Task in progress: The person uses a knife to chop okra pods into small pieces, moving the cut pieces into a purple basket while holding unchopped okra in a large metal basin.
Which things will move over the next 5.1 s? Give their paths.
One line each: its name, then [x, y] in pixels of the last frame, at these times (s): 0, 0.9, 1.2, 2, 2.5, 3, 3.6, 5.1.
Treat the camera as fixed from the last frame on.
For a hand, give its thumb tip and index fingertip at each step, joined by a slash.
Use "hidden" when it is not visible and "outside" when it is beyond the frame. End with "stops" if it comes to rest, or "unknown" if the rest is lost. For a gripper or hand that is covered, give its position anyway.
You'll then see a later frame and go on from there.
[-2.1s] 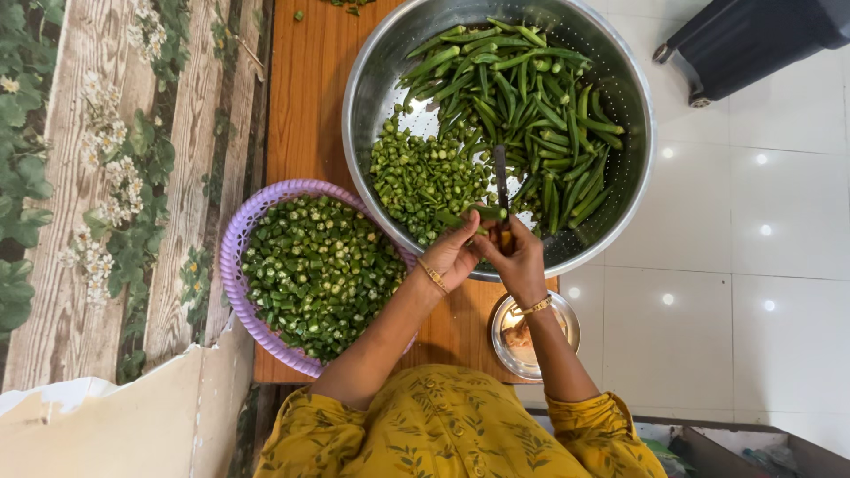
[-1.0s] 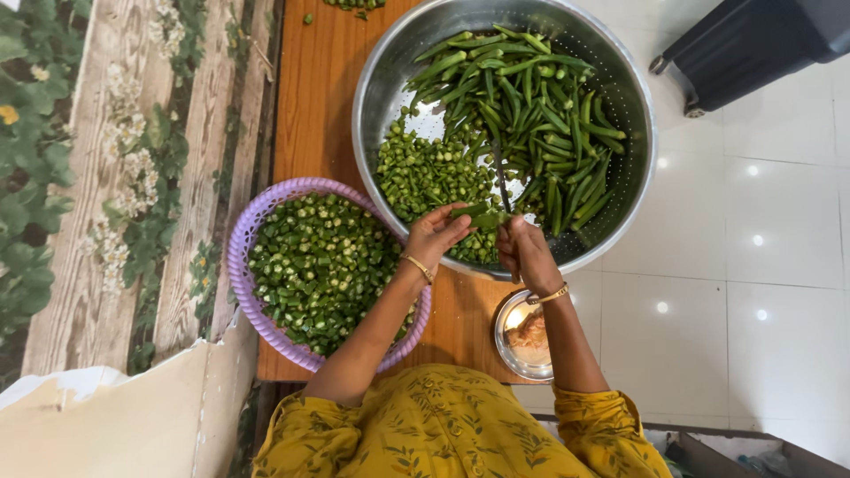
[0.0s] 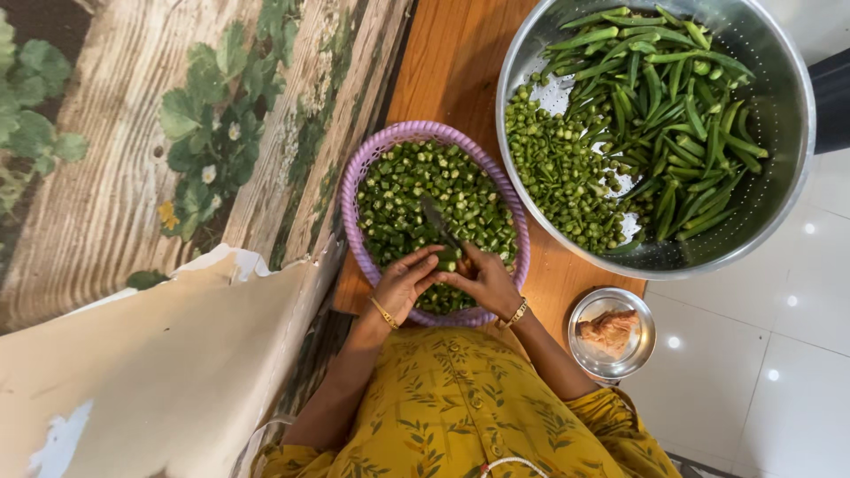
small kitchen knife: [448, 235] [491, 263] [664, 316] [690, 231] [621, 212] [468, 266] [459, 259] [435, 272]
green okra pod: hidden hidden hidden [640, 238] [562, 221] [450, 280] [442, 277] [423, 273]
left hand: [430, 262]/[440, 250] [455, 227]/[456, 211] [620, 239]/[630, 232] [601, 230]/[609, 219] [531, 230]/[538, 218] [432, 288]/[437, 277] [424, 285]/[428, 275] [424, 278]/[421, 258]
right hand: [444, 276]/[466, 276] [512, 264]/[508, 307] [679, 318]/[655, 348] [691, 256]/[668, 274] [636, 212]/[612, 248] [476, 281]/[493, 306] [464, 281]/[461, 299] [453, 283]/[472, 317]

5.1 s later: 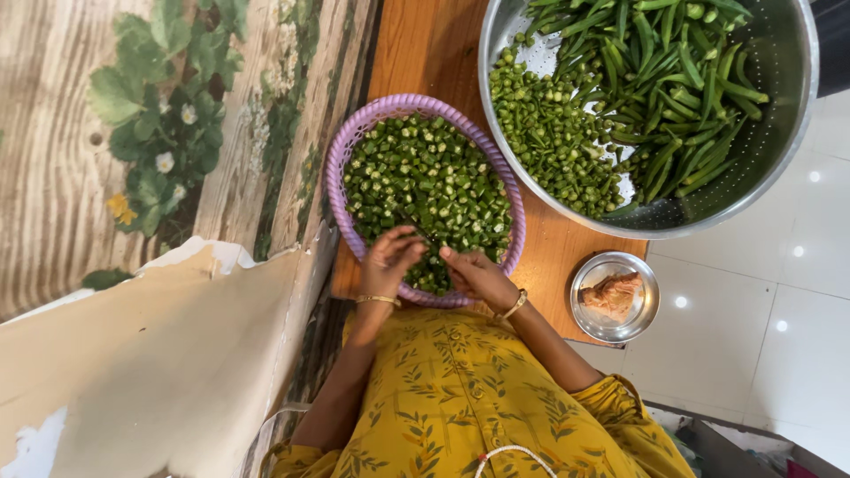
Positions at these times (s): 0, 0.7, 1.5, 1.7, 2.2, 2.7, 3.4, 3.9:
small kitchen knife: [430, 240] [751, 262] [707, 176] [624, 164] [549, 174] [449, 218] [466, 209] [451, 225]
green okra pod: hidden hidden [681, 202] [625, 189] [534, 204] [453, 232] [461, 229] [454, 235]
left hand: [420, 247]/[415, 228] [631, 187]/[638, 170] [668, 210]/[667, 195] [622, 196]/[619, 181] [506, 214]/[502, 200] [448, 239]/[445, 224] [456, 238]/[453, 223] [458, 235]/[437, 199]
right hand: [449, 249]/[473, 282] [756, 273]/[717, 294] [706, 215]/[684, 211] [636, 203]/[605, 218] [548, 212]/[543, 227] [469, 235]/[489, 255] [472, 235]/[485, 256] [468, 238]/[486, 264]

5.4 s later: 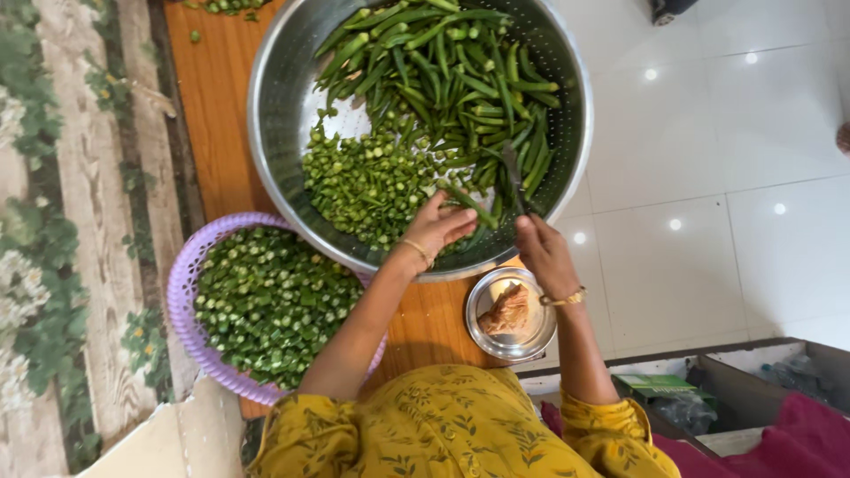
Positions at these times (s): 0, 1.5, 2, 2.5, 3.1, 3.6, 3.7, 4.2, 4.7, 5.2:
small kitchen knife: [519, 194] [312, 329] [307, 330] [306, 328] [314, 326] [302, 346] [307, 340] [527, 225] [608, 210] [498, 172]
green okra pod: [467, 203] [312, 353] [315, 355] [316, 352] [316, 351] [307, 358] hidden hidden hidden hidden
left hand: [472, 213]/[466, 197] [301, 371]/[303, 354] [305, 373]/[303, 358] [308, 368]/[306, 351] [308, 366]/[307, 350] [300, 364]/[299, 352] [291, 361]/[289, 351] [398, 219]/[408, 206] [500, 167]/[512, 149] [423, 198]/[431, 182]
right hand: [528, 220]/[520, 237] [323, 347]/[357, 355] [322, 361]/[345, 358] [322, 356]/[351, 359] [326, 351]/[349, 359] [320, 354]/[359, 365] [321, 348]/[360, 360] [538, 235]/[527, 269] [612, 223]/[595, 246] [509, 186]/[508, 212]

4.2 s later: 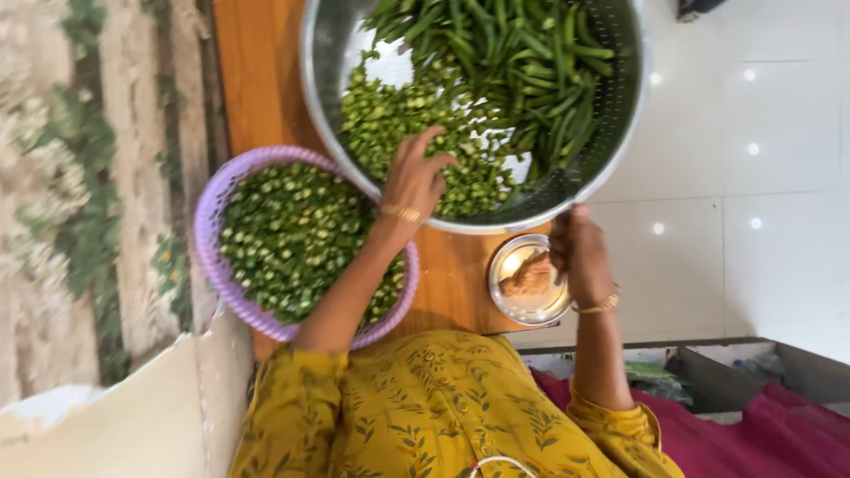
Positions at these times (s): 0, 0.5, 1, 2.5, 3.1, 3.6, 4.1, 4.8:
small kitchen knife: [568, 199] [644, 195] [542, 144] [341, 263] [333, 266] [340, 257] [324, 273] [453, 199]
pair of green okra pods: hidden hidden [496, 149] [343, 287] [331, 279] [335, 278] [327, 287] hidden
left hand: [434, 178]/[448, 166] [529, 144]/[544, 128] [465, 160]/[471, 146] [319, 298]/[328, 283] [322, 292]/[326, 274] [323, 292]/[329, 268] [330, 288]/[335, 269] [368, 232]/[368, 210]
right hand: [580, 210]/[560, 243] [647, 208]/[626, 230] [552, 159]/[545, 185] [359, 296]/[374, 297] [343, 284]/[363, 305] [347, 287]/[358, 292] [344, 288]/[376, 302] [448, 225]/[463, 227]

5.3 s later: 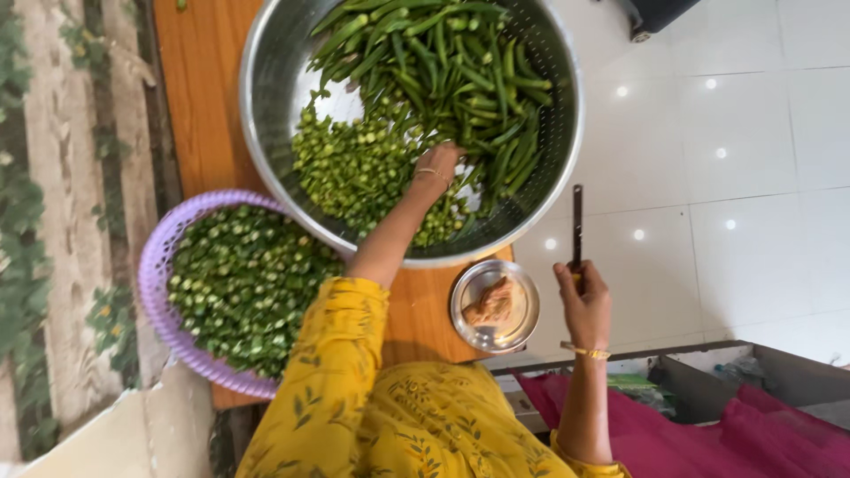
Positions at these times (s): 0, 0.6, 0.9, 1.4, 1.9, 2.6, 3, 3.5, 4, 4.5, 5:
small kitchen knife: [578, 243] [513, 187] [506, 198] [424, 191] [332, 254] [283, 315] [272, 340] [278, 320] [351, 285] [569, 233] [522, 200]
green okra pod: hidden hidden [474, 180] [395, 210] [337, 289] [287, 349] [282, 352] [284, 349] hidden hidden hidden
left hand: [446, 168]/[462, 156] [462, 166]/[461, 158] [458, 204]/[464, 177] [388, 215]/[388, 202] [324, 306]/[327, 287] [274, 366]/[274, 354] [276, 366]/[277, 350] [277, 358]/[276, 343] [270, 334]/[263, 320] [451, 160]/[461, 155] [468, 190]/[472, 175]
right hand: [559, 265]/[564, 278] [507, 220]/[518, 230] [499, 234]/[509, 245] [429, 218]/[428, 234] [348, 291]/[344, 274] [299, 343]/[329, 345] [292, 352]/[334, 358] [294, 355]/[319, 354] [364, 285]/[373, 330] [589, 241]/[562, 274] [535, 220]/[527, 252]

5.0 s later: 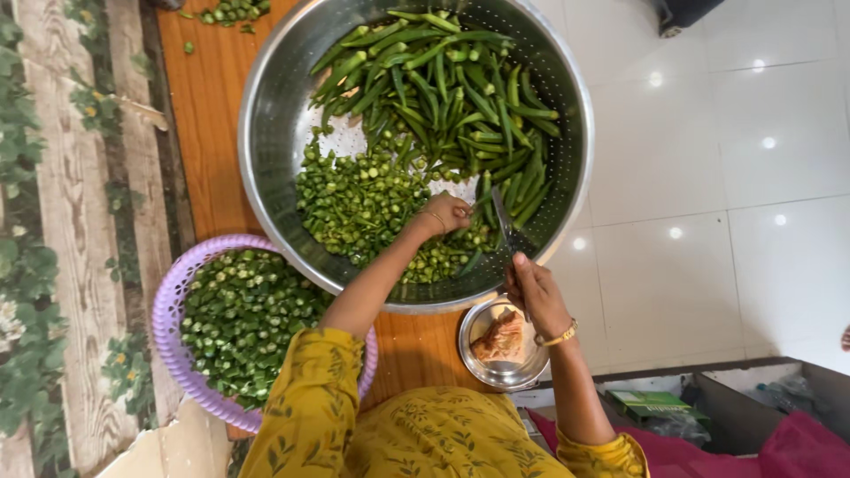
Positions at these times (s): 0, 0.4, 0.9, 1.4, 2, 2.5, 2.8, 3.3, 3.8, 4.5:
small kitchen knife: [507, 235] [451, 221] [398, 243] [312, 334] [279, 363] [292, 346] [300, 356] [488, 260] [587, 245] [426, 225]
green okra pod: [477, 208] [435, 233] [382, 261] [312, 345] [289, 372] [292, 366] hidden hidden hidden hidden
left hand: [463, 215]/[468, 200] [423, 238]/[432, 222] [359, 272]/[366, 260] [302, 354]/[308, 341] [283, 386]/[289, 369] [280, 383]/[286, 367] [272, 370]/[269, 360] [372, 263]/[375, 243] [490, 193]/[483, 172] [406, 265]/[406, 239]
right hand: [520, 255]/[514, 287] [443, 251]/[445, 250] [404, 245]/[410, 282] [323, 342]/[353, 360] [297, 376]/[331, 384] [302, 365]/[327, 380] [305, 358]/[338, 381] [500, 273]/[494, 304] [590, 261]/[575, 287] [447, 229]/[444, 263]

